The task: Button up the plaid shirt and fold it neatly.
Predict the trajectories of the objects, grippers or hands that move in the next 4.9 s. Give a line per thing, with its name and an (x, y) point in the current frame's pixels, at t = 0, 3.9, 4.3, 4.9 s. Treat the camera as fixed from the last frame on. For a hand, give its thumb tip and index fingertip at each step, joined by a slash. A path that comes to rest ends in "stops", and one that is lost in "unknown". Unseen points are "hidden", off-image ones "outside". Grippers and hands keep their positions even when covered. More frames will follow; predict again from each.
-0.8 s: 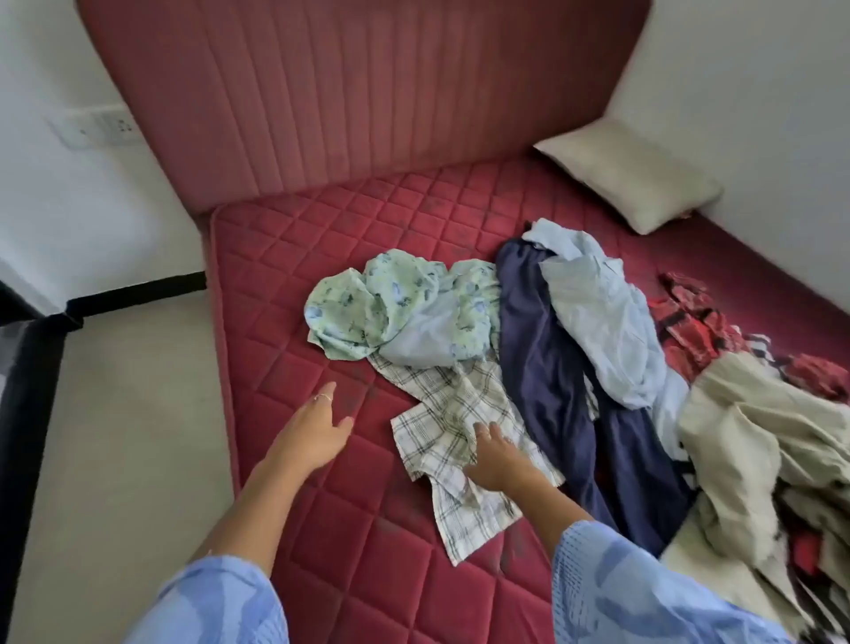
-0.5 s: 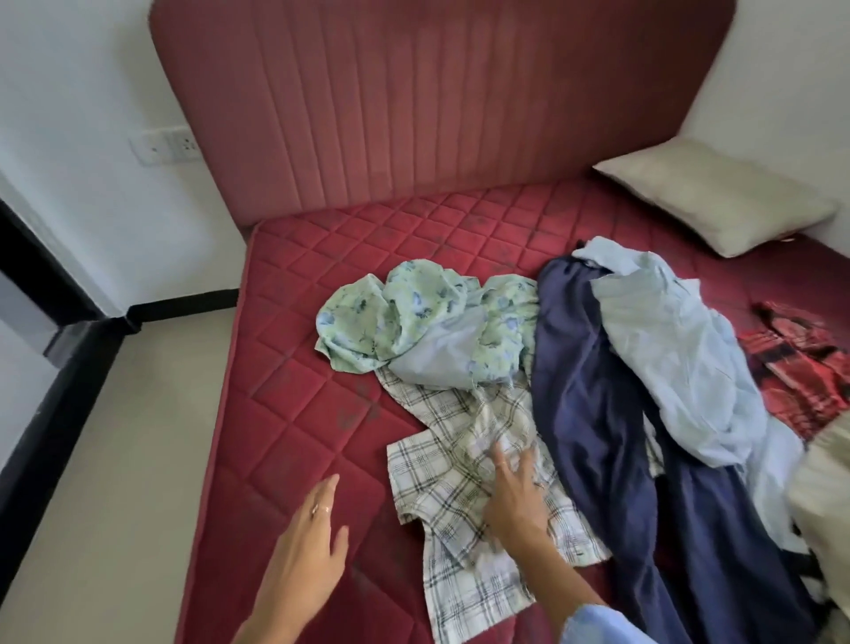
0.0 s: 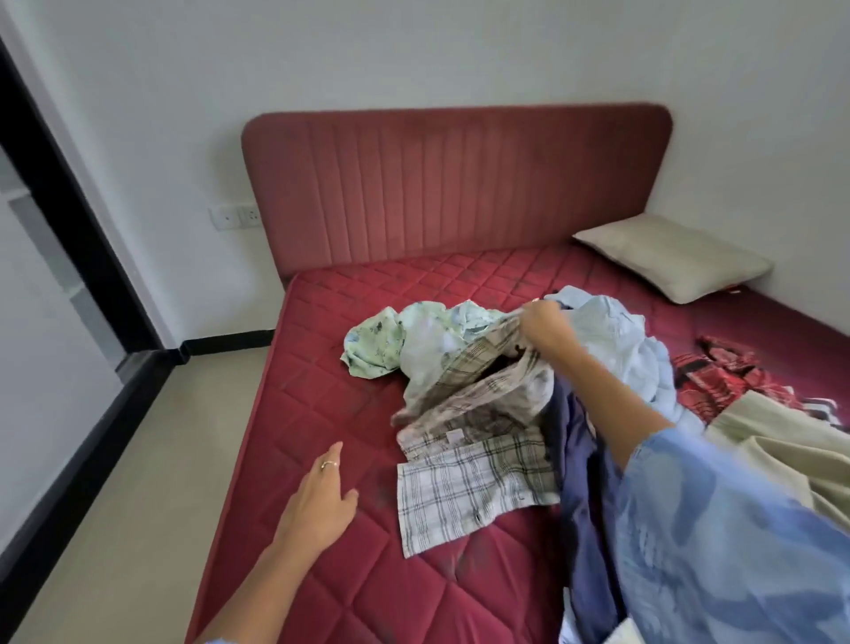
white plaid shirt: (475, 422) hidden hidden outside

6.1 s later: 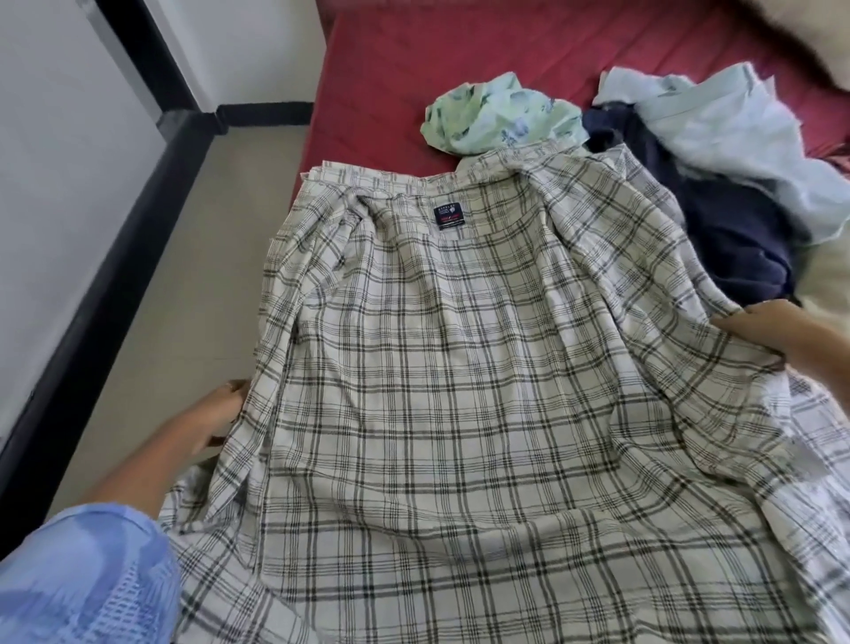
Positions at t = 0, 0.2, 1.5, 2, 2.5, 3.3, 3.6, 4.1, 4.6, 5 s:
white plaid shirt: (491, 412) (482, 408) (490, 441) (488, 479) (475, 608) (461, 451) (457, 445) (457, 450) (478, 459) (480, 461)
left hand: (265, 378)/(255, 392) (250, 365)/(255, 398) (321, 615)/(310, 461) unknown
right hand: (707, 320)/(727, 340) (706, 317)/(739, 327) (612, 549)/(610, 408) (692, 536)/(645, 524) (513, 585)/(524, 581) (484, 301)/(482, 315) (469, 336)/(464, 347) (455, 348)/(457, 363) (486, 347)/(487, 353) (500, 358)/(500, 367)

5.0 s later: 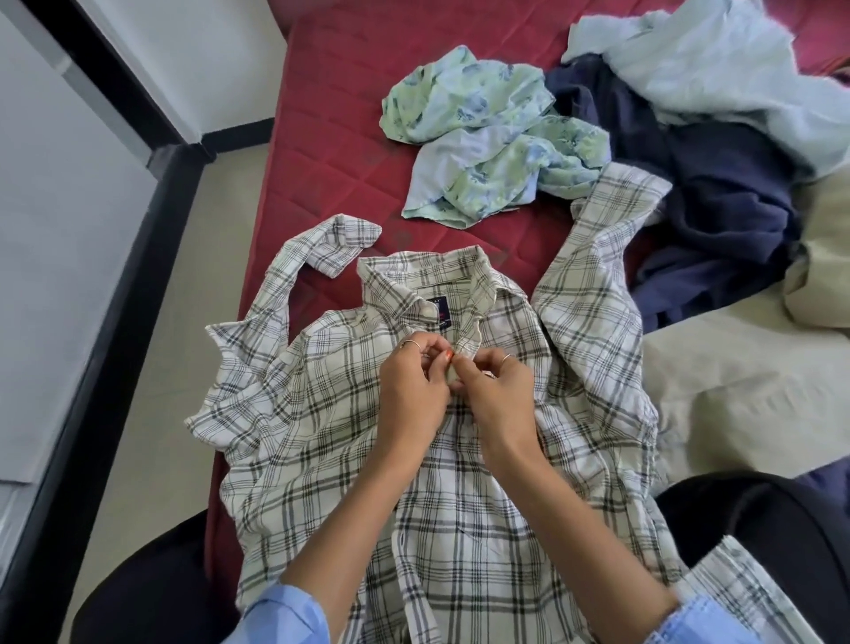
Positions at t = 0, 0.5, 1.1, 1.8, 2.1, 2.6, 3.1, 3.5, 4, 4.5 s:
white plaid shirt: (449, 471) (446, 464) (442, 463) (442, 458) (442, 456) (440, 459) (432, 481) (452, 484) (445, 482) (438, 494)
left hand: (443, 353)/(451, 348) (432, 353)/(443, 344) (434, 350)/(444, 341) (432, 342)/(440, 350) (442, 339)/(439, 346) (434, 327)/(425, 319) (415, 365)/(420, 345) (439, 427)/(424, 402) (417, 414)/(422, 397) (408, 429)/(398, 405)
right hand: (458, 358)/(459, 368) (447, 351)/(451, 369) (443, 353)/(440, 354) (443, 354)/(438, 361) (440, 351)/(435, 356) (452, 341)/(459, 344) (438, 406)/(435, 402) (469, 423)/(466, 411) (469, 423)/(467, 438) (445, 444)/(444, 456)

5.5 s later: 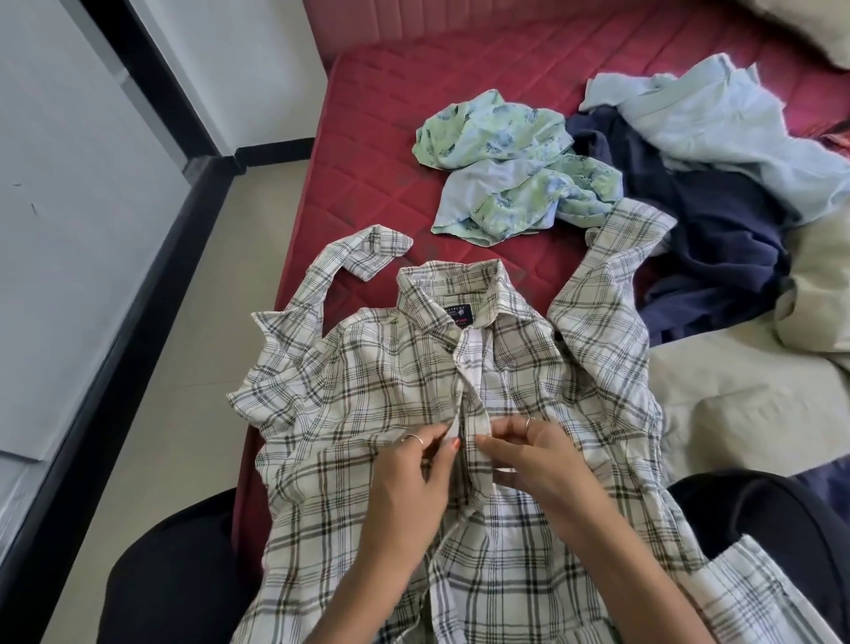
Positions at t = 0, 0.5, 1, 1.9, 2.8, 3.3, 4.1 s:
white plaid shirt: (465, 465) (472, 470) (477, 470) (473, 480) (464, 486) (456, 494) (456, 494)
left hand: (454, 433)/(449, 408) (479, 443)/(493, 407) (478, 427)/(485, 415) (467, 430)/(464, 422) (446, 419)/(453, 409) (448, 428)/(452, 434) (455, 408)/(454, 420)
right hand: (473, 439)/(477, 445) (480, 435)/(483, 443) (480, 434)/(480, 443) (475, 425)/(481, 419) (463, 427)/(459, 433) (447, 429)/(449, 438) (484, 410)/(481, 422)

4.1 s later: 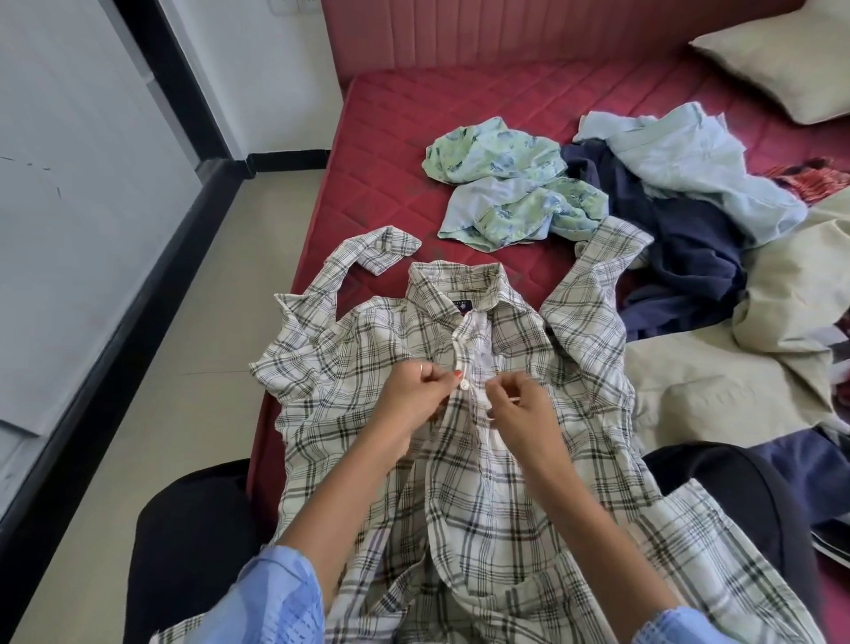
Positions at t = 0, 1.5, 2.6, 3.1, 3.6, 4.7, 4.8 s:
white plaid shirt: (458, 449) (464, 466) (470, 474) (469, 473) (466, 472) (468, 477) (467, 480)
left hand: (460, 376)/(458, 388) (445, 483)/(456, 460) (473, 450)/(484, 446) (467, 439)/(476, 433) (455, 434)/(465, 435) (456, 413)/(453, 399) (458, 414)/(455, 402)
right hand: (485, 378)/(482, 389) (466, 494)/(481, 498) (478, 456)/(480, 463) (481, 443)/(468, 448) (456, 445)/(462, 459) (434, 520)/(461, 508) (463, 522)/(471, 533)

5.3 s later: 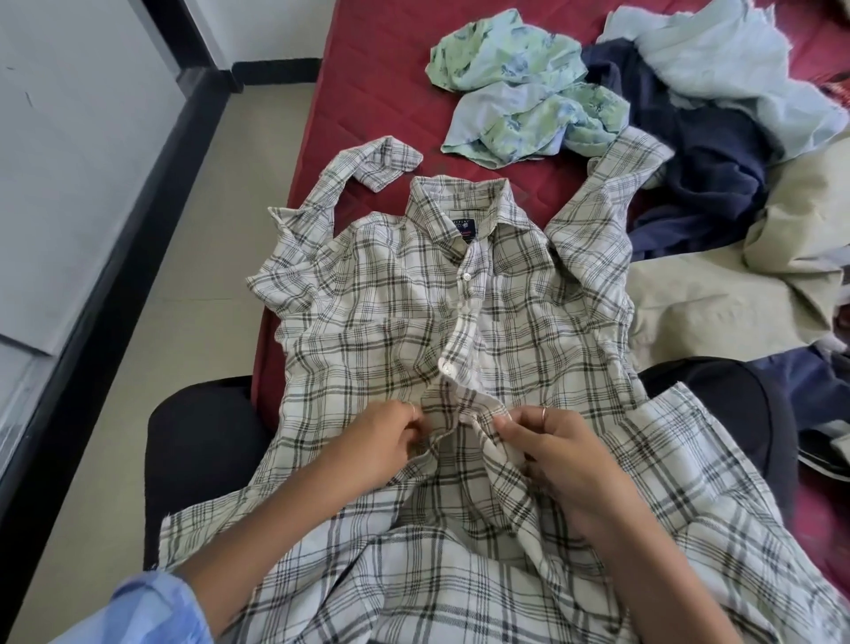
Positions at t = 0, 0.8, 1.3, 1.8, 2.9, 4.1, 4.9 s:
white plaid shirt: (462, 396) (463, 399) (471, 372) (469, 390) (470, 393) (462, 389) (462, 389)
left hand: (414, 430)/(430, 428) (449, 439)/(442, 443) (479, 374)/(478, 334) (470, 381)/(472, 385) (466, 368)/(477, 359) (464, 354)/(441, 345) (468, 347)/(438, 359)
right hand: (490, 418)/(501, 447) (493, 433)/(497, 442) (484, 318)/(497, 341) (474, 376)/(473, 373) (474, 376)/(472, 379) (470, 371)/(475, 375) (470, 365)/(473, 373)

